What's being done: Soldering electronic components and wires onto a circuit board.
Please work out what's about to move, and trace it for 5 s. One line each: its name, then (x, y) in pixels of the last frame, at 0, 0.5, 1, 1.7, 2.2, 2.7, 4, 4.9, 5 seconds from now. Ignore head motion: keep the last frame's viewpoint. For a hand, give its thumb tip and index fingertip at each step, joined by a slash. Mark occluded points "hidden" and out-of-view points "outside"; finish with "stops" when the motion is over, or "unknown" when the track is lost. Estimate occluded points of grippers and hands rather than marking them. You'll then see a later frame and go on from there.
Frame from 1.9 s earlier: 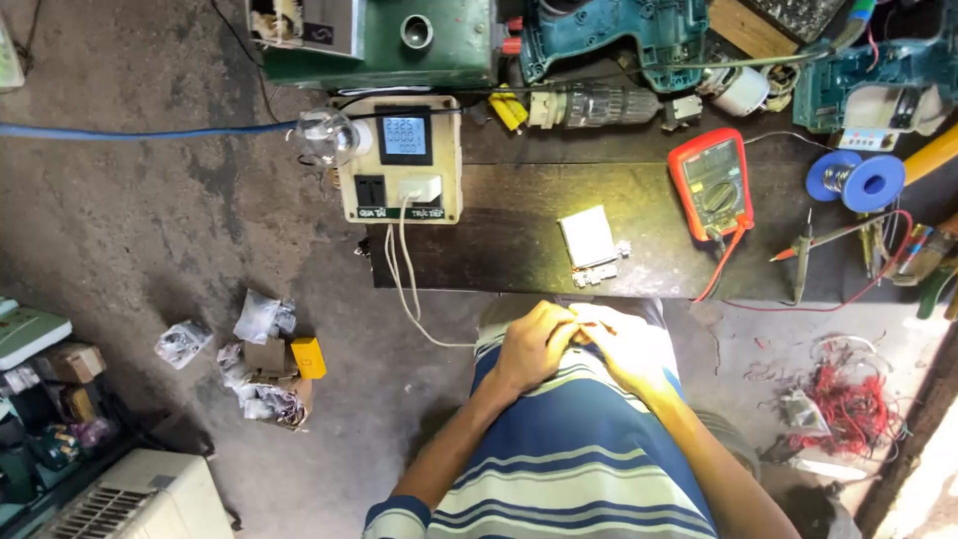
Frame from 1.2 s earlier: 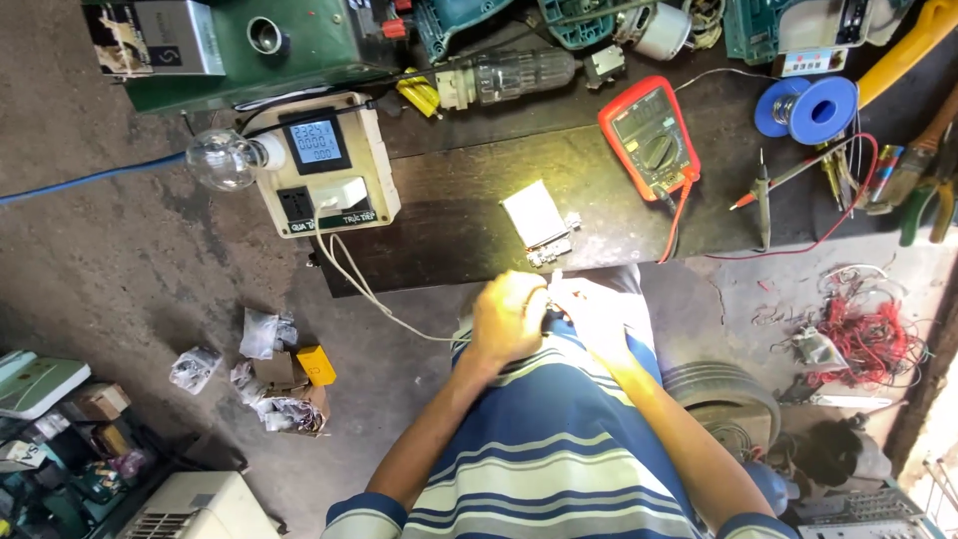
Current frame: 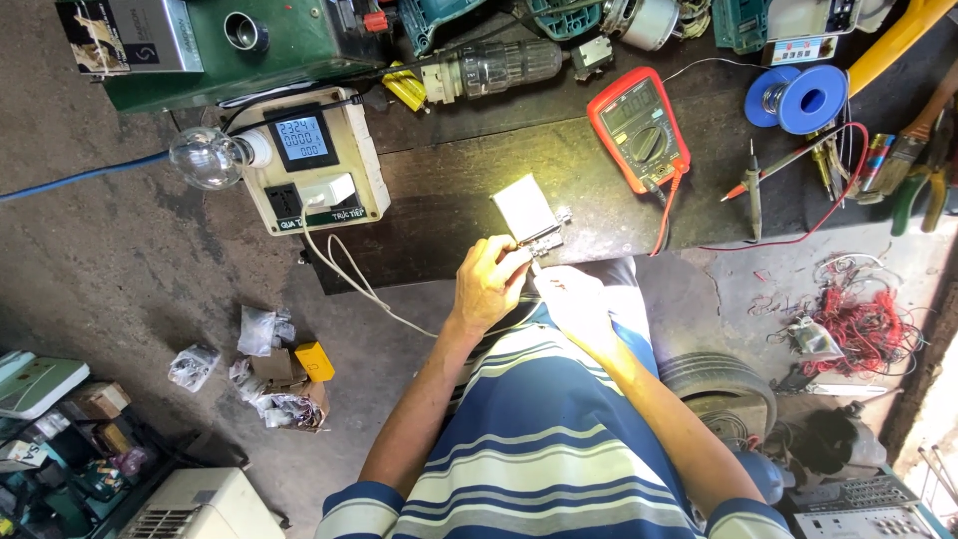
left hand: (526, 260)/(526, 259) (525, 261)/(526, 260) (524, 263)/(528, 260) (511, 253)/(499, 217) (513, 223)/(500, 186) (517, 246)/(498, 223) stops
right hand: (530, 285)/(538, 272) (539, 286)/(543, 270) (539, 285)/(539, 265) (560, 265)/(571, 265) (548, 244)/(556, 250) (552, 273)/(556, 247) (550, 245)/(558, 248) stops

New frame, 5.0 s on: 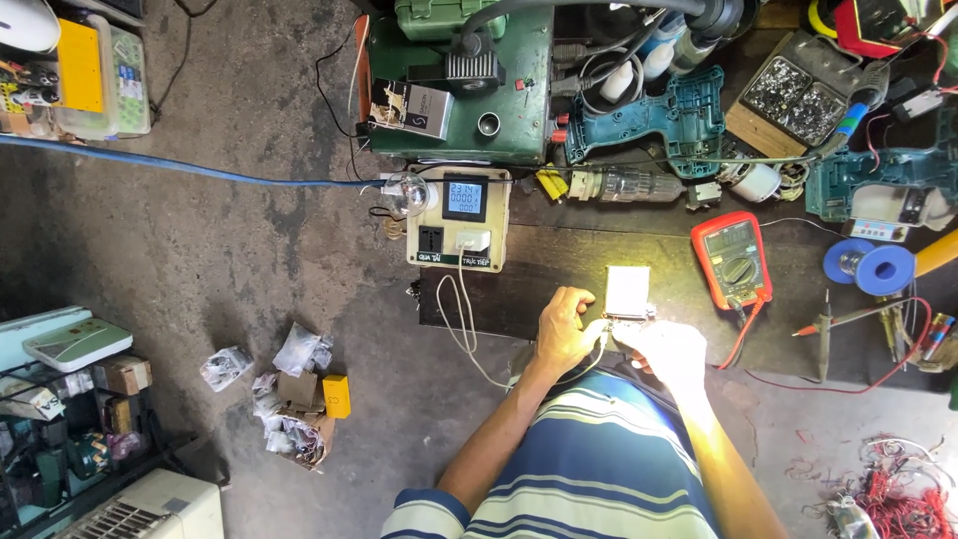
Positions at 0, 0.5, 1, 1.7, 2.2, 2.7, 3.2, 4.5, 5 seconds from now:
left hand: (601, 324)/(591, 300) (599, 324)/(591, 301) (600, 322)/(591, 300) (601, 324)/(592, 302) (601, 325)/(592, 306) (600, 323)/(592, 315) (599, 324)/(595, 316) (589, 342)/(595, 335) (589, 343)/(592, 334)

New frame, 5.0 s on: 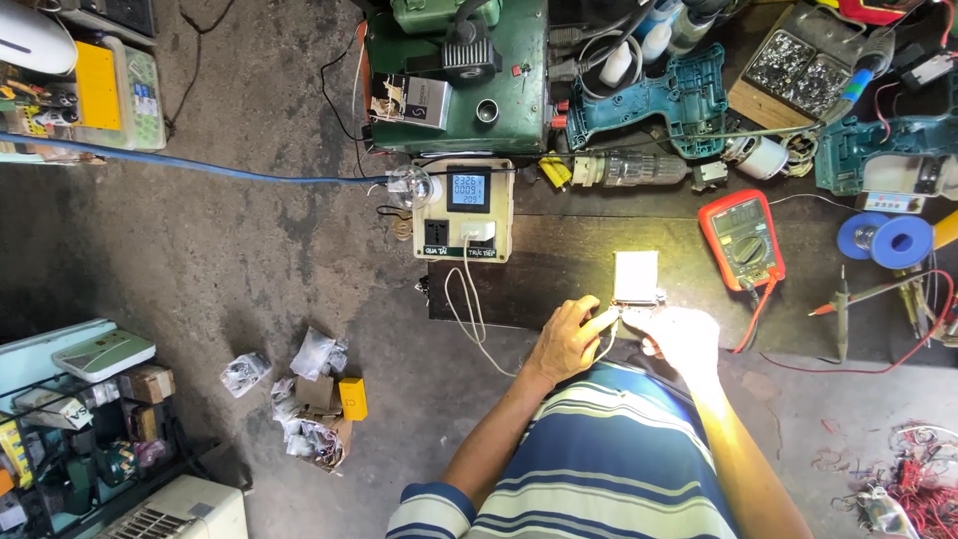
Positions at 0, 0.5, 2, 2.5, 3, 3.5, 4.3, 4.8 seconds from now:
right hand: (640, 321)/(647, 324) (645, 320)/(655, 323) (636, 328)/(648, 322) (638, 330)/(651, 323) (649, 334)/(663, 326) (647, 335)/(658, 320) (657, 352)/(646, 327) (655, 334)/(662, 323)

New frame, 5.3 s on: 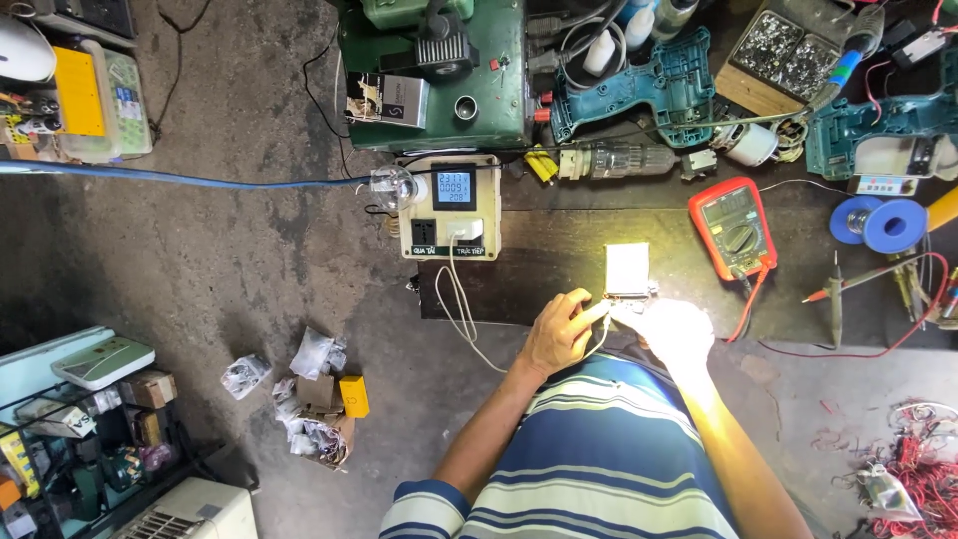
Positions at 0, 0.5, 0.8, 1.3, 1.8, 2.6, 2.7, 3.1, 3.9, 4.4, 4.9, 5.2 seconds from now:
left hand: (591, 321)/(596, 318) (593, 324)/(594, 318) (591, 322)/(595, 317) (590, 323)/(595, 318) (591, 324)/(595, 318) (593, 323)/(595, 315) (594, 325)/(596, 317) (594, 326)/(591, 321) (594, 324)/(592, 320) (591, 324)/(596, 317) (597, 342)/(594, 335) (600, 342)/(596, 335)
right hand: (642, 325)/(651, 317) (642, 324)/(649, 318) (633, 321)/(645, 320) (642, 310)/(644, 312) (650, 325)/(648, 315) (629, 314)/(643, 317) (625, 311)/(640, 313) (626, 308)/(636, 316) (636, 316)/(644, 317) (635, 312)/(644, 313) (626, 307)/(636, 321) (634, 306)/(644, 314)

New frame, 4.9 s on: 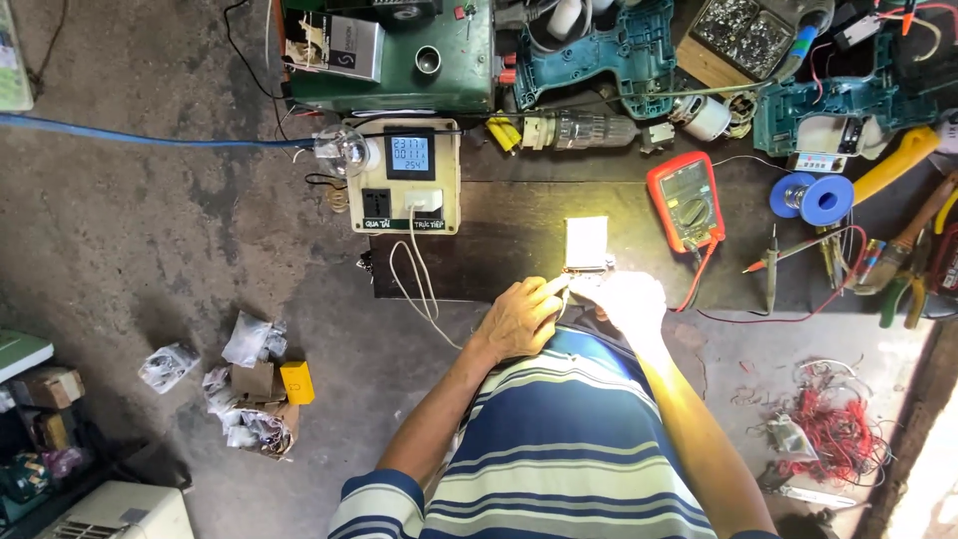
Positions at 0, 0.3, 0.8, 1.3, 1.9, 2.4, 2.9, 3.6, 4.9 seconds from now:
left hand: (559, 317)/(556, 310) (562, 317)/(558, 310) (562, 322)/(558, 309) (560, 321)/(560, 305) (563, 322)/(562, 304) (562, 324)/(562, 304) (561, 322)/(563, 302) (559, 319)/(563, 301) (564, 304)/(572, 291)
right hand: (586, 281)/(595, 295) (593, 280)/(601, 288) (587, 298)/(595, 302) (594, 302)/(600, 303) (594, 300)/(598, 299) (591, 293)/(599, 291) (608, 301)/(613, 296) (596, 295)/(600, 298) (579, 290)/(607, 297)

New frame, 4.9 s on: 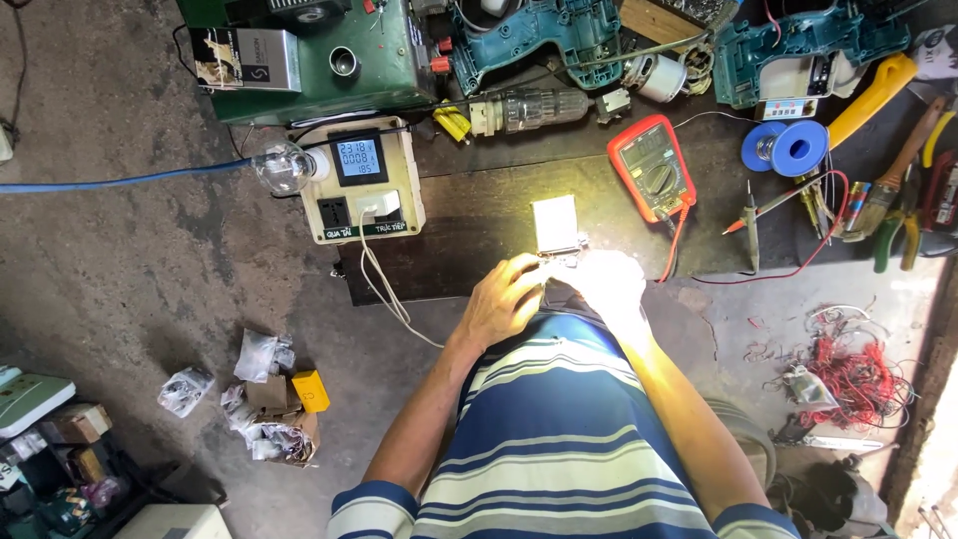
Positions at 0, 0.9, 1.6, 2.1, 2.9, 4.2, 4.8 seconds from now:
left hand: (540, 291)/(546, 276) (539, 268)/(565, 271) stops
right hand: (556, 274)/(587, 277) (582, 274)/(590, 274) stops

